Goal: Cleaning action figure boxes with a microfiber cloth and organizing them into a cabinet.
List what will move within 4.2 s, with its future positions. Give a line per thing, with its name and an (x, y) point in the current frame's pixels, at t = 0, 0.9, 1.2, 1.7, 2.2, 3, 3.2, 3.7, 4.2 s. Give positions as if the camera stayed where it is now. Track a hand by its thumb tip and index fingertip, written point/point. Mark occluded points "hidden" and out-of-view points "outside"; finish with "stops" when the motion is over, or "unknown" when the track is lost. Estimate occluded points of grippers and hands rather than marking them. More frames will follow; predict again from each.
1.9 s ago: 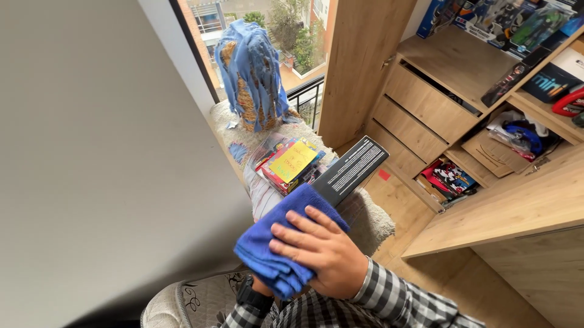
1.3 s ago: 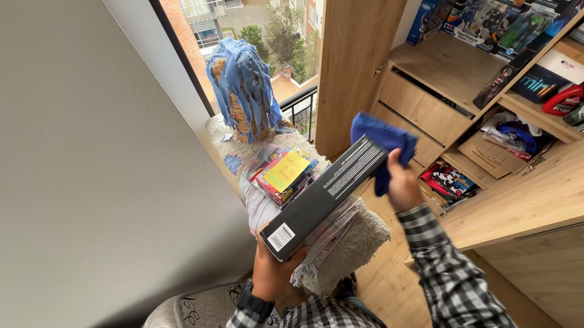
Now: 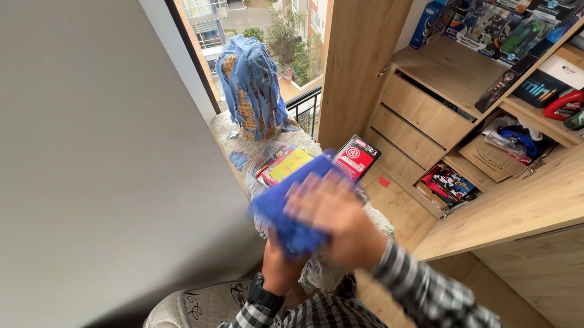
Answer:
black Marvel Legends action figure box: (328, 188) (327, 197) (338, 188) (393, 244) (394, 256) (358, 238) (356, 237) (350, 236) (355, 233)
blue microfiber cloth: (297, 206) (356, 159) (316, 209) (479, 221) (438, 201) (355, 241) (340, 229) (370, 195) (368, 195)
left hand: (311, 248)/(283, 223) (314, 245)/(290, 223) (317, 251)/(293, 221) (391, 280)/(406, 264) (361, 258)/(320, 237) (305, 238)/(291, 218) (303, 231)/(291, 210) (297, 222)/(292, 205) (299, 219)/(293, 204)
right hand: (308, 232)/(286, 208) (354, 182)/(352, 152) (312, 235)/(303, 218) (501, 219)/(450, 198) (446, 222)/(426, 214) (363, 257)/(349, 239) (342, 240)/(332, 220) (366, 201)/(361, 183) (357, 201)/(356, 182)

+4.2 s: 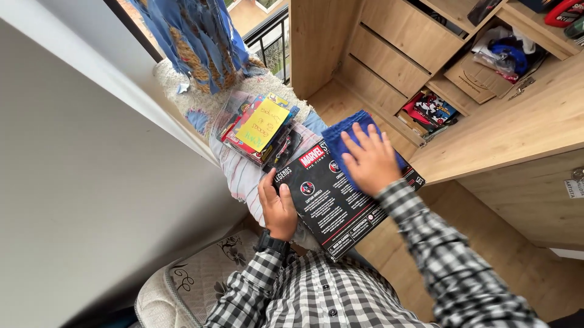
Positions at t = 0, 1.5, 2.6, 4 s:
black Marvel Legends action figure box: (345, 193) (347, 180) (345, 183) (344, 186)
blue microfiber cloth: (356, 148) (333, 195) (348, 174) (371, 172)
right hand: (344, 156)/(342, 135) (322, 221)/(318, 192) (338, 195)/(336, 173) (376, 191)/(371, 178)

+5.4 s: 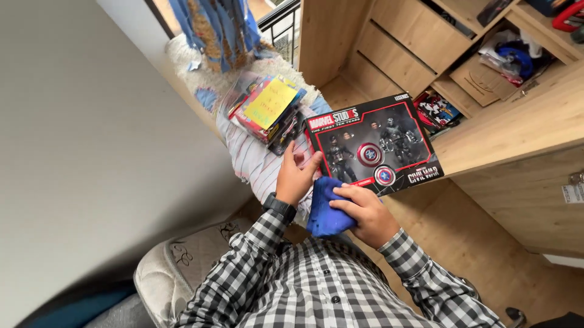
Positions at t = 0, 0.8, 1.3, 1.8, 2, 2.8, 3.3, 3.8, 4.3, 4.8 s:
black Marvel Legends action figure box: (372, 148) (343, 165) (341, 168) (343, 165) (343, 165) (343, 159) (341, 158) (344, 164) (343, 161) (337, 167)
blue microfiber cloth: (328, 209) (355, 135) (346, 115) (330, 116) (304, 147) (311, 178) (319, 192) (333, 164) (315, 165) (361, 179)
left hand: (320, 154)/(294, 143) (303, 176)/(267, 159) (296, 174)/(267, 161) (295, 174)/(267, 162) (294, 174)/(268, 164) (289, 173)/(266, 161) (295, 174)/(268, 162) (295, 175)/(268, 161) (294, 173)/(267, 160) (292, 185)/(276, 172)
right hand: (339, 214)/(331, 203) (346, 161)/(351, 137) (339, 137)/(345, 113) (325, 137)/(325, 114) (315, 170)/(308, 146) (312, 203)/(307, 179) (324, 224)/(318, 196) (336, 194)/(332, 169) (326, 192)/(319, 167) (376, 200)/(362, 193)

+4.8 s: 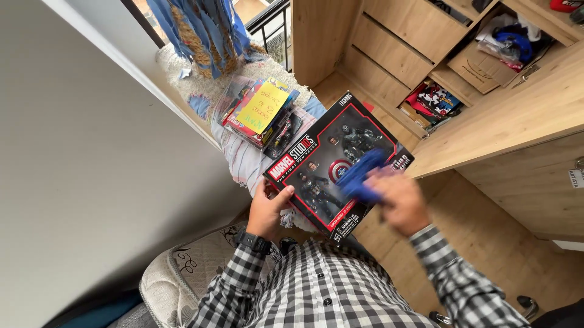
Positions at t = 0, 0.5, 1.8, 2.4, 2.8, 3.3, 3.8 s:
black Marvel Legends action figure box: (338, 166) (247, 195) outside outside outside outside outside
blue microfiber cloth: (362, 177) (370, 128) hidden hidden hidden hidden hidden
left hand: (293, 187)/(276, 174) (173, 233)/(184, 213) outside outside outside outside outside
right hand: (379, 198)/(364, 191) (380, 147)/(372, 135) unknown

